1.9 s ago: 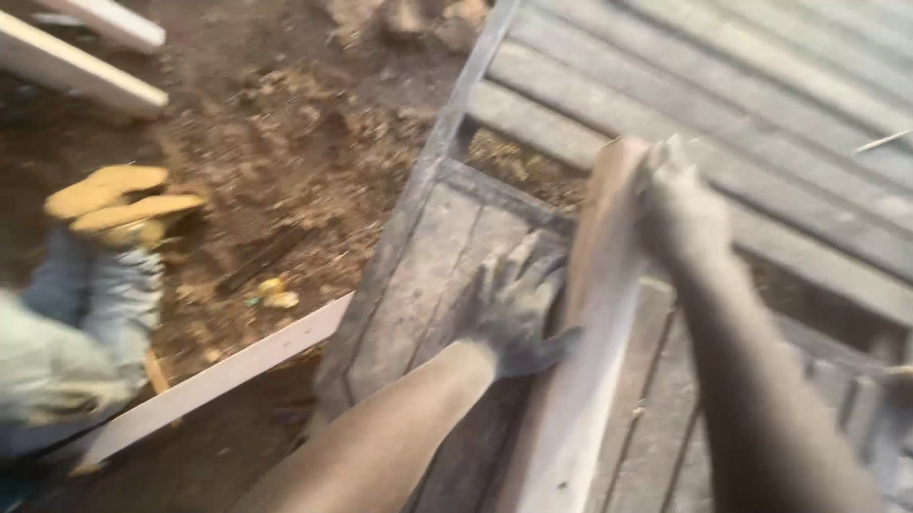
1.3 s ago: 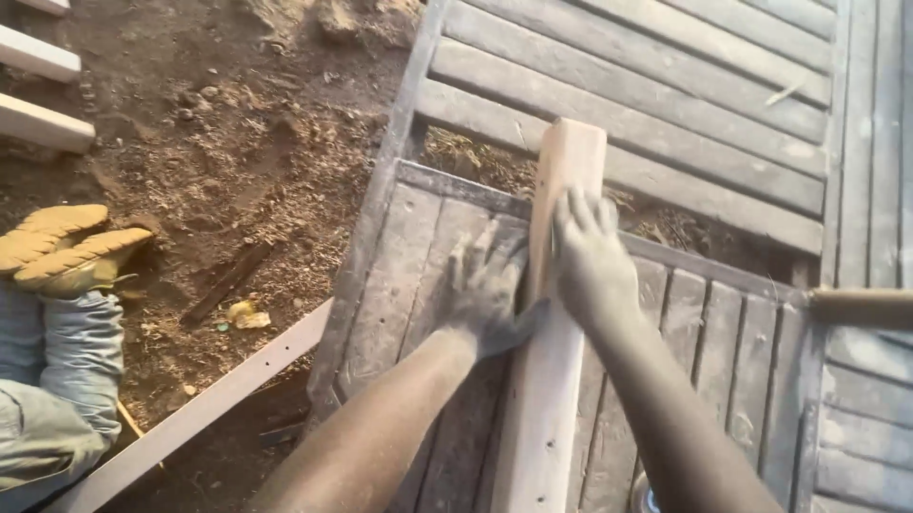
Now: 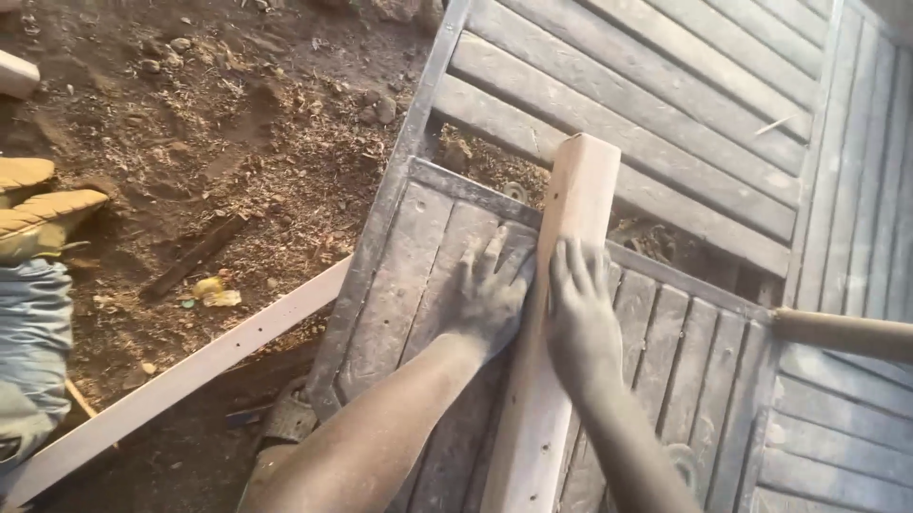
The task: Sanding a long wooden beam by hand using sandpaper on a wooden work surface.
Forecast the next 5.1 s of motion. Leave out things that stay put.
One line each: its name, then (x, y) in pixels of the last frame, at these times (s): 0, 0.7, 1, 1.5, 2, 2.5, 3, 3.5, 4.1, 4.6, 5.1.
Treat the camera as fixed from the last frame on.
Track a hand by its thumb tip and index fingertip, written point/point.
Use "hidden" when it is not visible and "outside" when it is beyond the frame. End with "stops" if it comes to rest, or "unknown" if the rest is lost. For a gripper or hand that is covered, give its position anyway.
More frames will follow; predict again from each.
folded gray-brown sandpaper: (588, 265) (584, 270) (581, 330) (601, 254) (591, 360) (591, 333) (591, 320) (605, 257) (587, 381) (586, 389) (591, 396)
left hand: (516, 282)/(535, 259) (517, 285)/(541, 260) (511, 289)/(540, 260) (537, 353)/(551, 302) (543, 415)/(538, 332) (544, 399)/(544, 336) (558, 413)/(533, 334) (554, 410)/(539, 321) (550, 402)/(540, 322) (548, 403)/(548, 326) (567, 323)/(552, 264)
right hand: (566, 302)/(559, 255) (558, 322)/(552, 267) (562, 365)/(554, 305) (589, 286)/(580, 232) (578, 393)/(559, 339) (567, 362)/(559, 309) (604, 364)/(562, 291) (594, 273)/(589, 228) (557, 415)/(565, 375) (584, 376)/(604, 373) (577, 383)/(626, 381)

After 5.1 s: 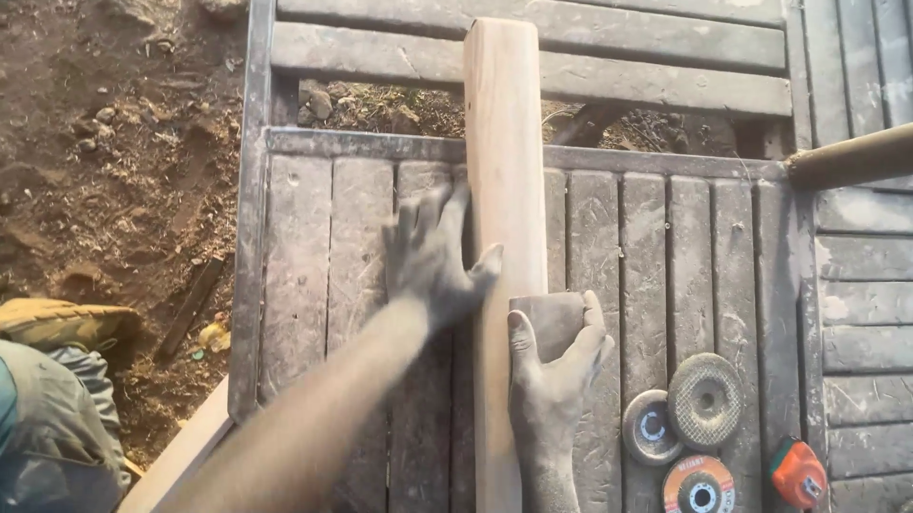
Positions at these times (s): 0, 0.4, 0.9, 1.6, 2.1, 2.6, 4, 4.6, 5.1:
folded gray-brown sandpaper: (548, 326) (558, 353) (552, 331) (540, 311) (547, 275) (545, 323) (542, 349) (538, 408) (543, 348)
left hand: (493, 250)/(463, 189) (491, 237)/(468, 165) (487, 243)/(465, 174) (479, 229)/(460, 171) stops
right hand: (518, 316)/(593, 296) (535, 331)/(586, 328) (520, 303)/(577, 300) (509, 287)/(569, 282) (516, 254)/(571, 250) (510, 300)/(570, 291) (505, 342)/(566, 332) (501, 387)/(575, 360) (508, 348)/(580, 333)

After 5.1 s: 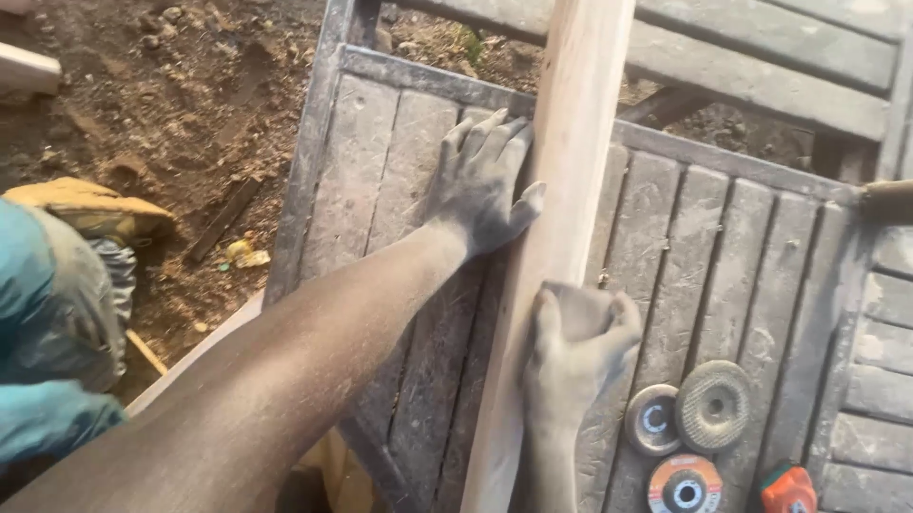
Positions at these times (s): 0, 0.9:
folded gray-brown sandpaper: (576, 316) (558, 344)
right hand: (543, 307)/(614, 310) (537, 321)/(574, 313)

